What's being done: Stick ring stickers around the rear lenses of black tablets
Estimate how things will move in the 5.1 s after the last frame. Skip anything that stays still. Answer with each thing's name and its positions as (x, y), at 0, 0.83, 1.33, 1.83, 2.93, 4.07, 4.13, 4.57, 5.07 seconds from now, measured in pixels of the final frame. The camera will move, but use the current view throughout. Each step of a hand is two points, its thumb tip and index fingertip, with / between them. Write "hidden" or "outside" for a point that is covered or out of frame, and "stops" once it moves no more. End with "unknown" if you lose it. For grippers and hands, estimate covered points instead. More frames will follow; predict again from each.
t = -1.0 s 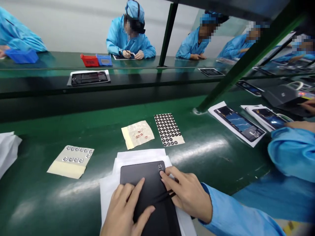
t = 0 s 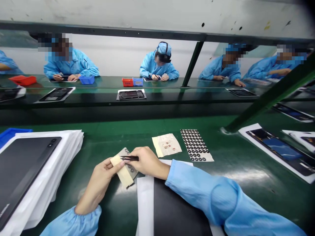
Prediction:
black tweezers: (130, 158) (210, 182) (208, 195) (205, 192) (208, 178) (197, 164) (198, 164) (201, 172) (201, 173)
black tablet on white liner: (178, 211) (178, 211) (178, 211) (178, 211) (178, 211) (173, 204) (173, 203) (175, 203) (179, 204)
lens sticker sheet with yellow strip: (125, 167) (115, 157) stops
right hand: (126, 161)/(125, 161) (199, 177)/(196, 176) (203, 188)/(195, 179) (202, 185)/(193, 178) (198, 179)/(196, 177) (191, 163)/(196, 177) (191, 165)/(196, 178) (189, 172)/(192, 182) (187, 175)/(186, 179)

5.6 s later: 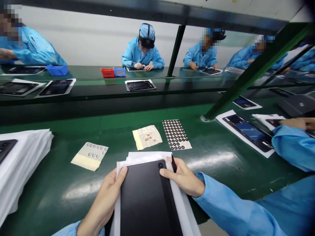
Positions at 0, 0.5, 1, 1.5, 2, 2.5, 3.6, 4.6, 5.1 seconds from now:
black tweezers: (174, 164) (168, 165) (174, 177) (168, 175) (167, 171) (167, 172) (186, 147) (201, 144) (173, 188)
black tablet on white liner: (148, 202) (64, 195) outside stops
right hand: (160, 172)/(158, 166) (168, 165)/(164, 168) (174, 179)/(170, 176) (170, 175)/(169, 175) (168, 171)/(170, 172) (172, 175)/(169, 171) (182, 148)/(181, 145) (193, 140)/(193, 146) (171, 183)/(168, 181)

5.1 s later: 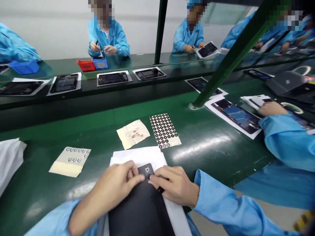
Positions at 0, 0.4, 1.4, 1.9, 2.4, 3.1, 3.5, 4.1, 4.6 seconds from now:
black tweezers: (157, 186) (153, 193) (88, 162) (158, 171) (158, 188) (157, 184) (166, 174) (171, 166) (161, 146)
black tablet on white liner: (140, 210) (140, 210) (140, 210) (140, 210) (140, 210) (140, 210) (140, 210) (142, 200) (141, 195)
lens sticker sheet with yellow strip: (70, 161) (70, 161) (83, 170) (74, 166) stops
left hand: (145, 176)/(138, 177) (129, 189)/(127, 188) (81, 172)/(77, 170) (89, 172)/(87, 162) (126, 168)/(125, 170) (126, 170)/(126, 170) (125, 169)/(124, 169) (115, 160)/(120, 157) (119, 163)/(122, 155)
right hand: (154, 180)/(152, 178) (150, 186)/(148, 181) (89, 165)/(83, 164) (149, 169)/(153, 174) (154, 178)/(147, 172) (150, 176)/(146, 168) (154, 169)/(149, 164) (155, 170)/(158, 171) (152, 149)/(159, 155)

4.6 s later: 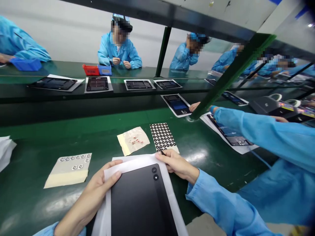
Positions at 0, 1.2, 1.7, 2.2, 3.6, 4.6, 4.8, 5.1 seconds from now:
black tweezers: (163, 153) (170, 168) (167, 164) (156, 182) (156, 174) (167, 154) (169, 154) (173, 151)
black tablet on white liner: (141, 205) (143, 211) (24, 232) outside stops
left hand: (121, 169)/(122, 161) (124, 191)/(125, 176) unknown
right hand: (154, 156)/(160, 163) (154, 174)/(153, 170) (168, 166)/(164, 168) (158, 184)/(155, 182) (161, 176)/(159, 174) (167, 153)/(164, 152) (169, 151)/(165, 152) (170, 150)/(166, 150)

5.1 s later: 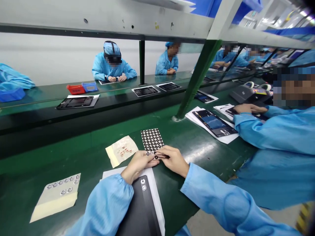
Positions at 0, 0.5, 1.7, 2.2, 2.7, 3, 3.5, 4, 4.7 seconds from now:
black tweezers: (162, 155) (166, 156) (86, 199) (81, 189) (150, 177) (154, 183) (153, 195) (149, 198) (152, 172)
black tablet on white liner: (140, 210) (140, 210) (140, 210) (140, 210) (140, 210) (140, 210) (140, 210) (140, 210) (131, 222)
lens sticker sheet with yellow strip: (57, 197) (57, 197) (63, 199) (70, 204) (53, 202) stops
left hand: (160, 153)/(159, 157) (157, 151)/(155, 155) (60, 205)/(46, 206) (67, 203)/(60, 200) unknown
right hand: (159, 155)/(155, 155) (162, 154)/(160, 158) (87, 202)/(80, 208) (74, 199)/(78, 200) (141, 183)/(141, 179) (148, 183)/(143, 182) (151, 187)/(142, 185) (145, 190)/(141, 181) (138, 181)/(141, 183)

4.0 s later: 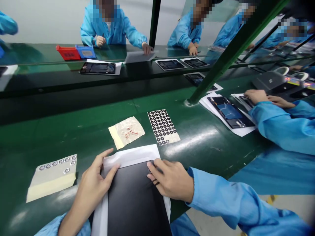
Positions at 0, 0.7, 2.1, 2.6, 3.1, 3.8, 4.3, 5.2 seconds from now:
black tweezers: (156, 184) (163, 160) (164, 168) (170, 162) (163, 176) (155, 162) (155, 159) (167, 158)
black tablet on white liner: (137, 202) (137, 204) (137, 209) outside hidden hidden hidden hidden
left hand: (118, 164)/(112, 151) (120, 174)/(111, 159) (116, 201)/(123, 193) unknown
right hand: (151, 176)/(147, 166) (148, 170)/(149, 169) (148, 173)/(146, 168) (164, 166)/(160, 158) (163, 179)/(158, 176) (158, 163)/(157, 162) (157, 160)/(157, 160) (164, 154)/(163, 149)

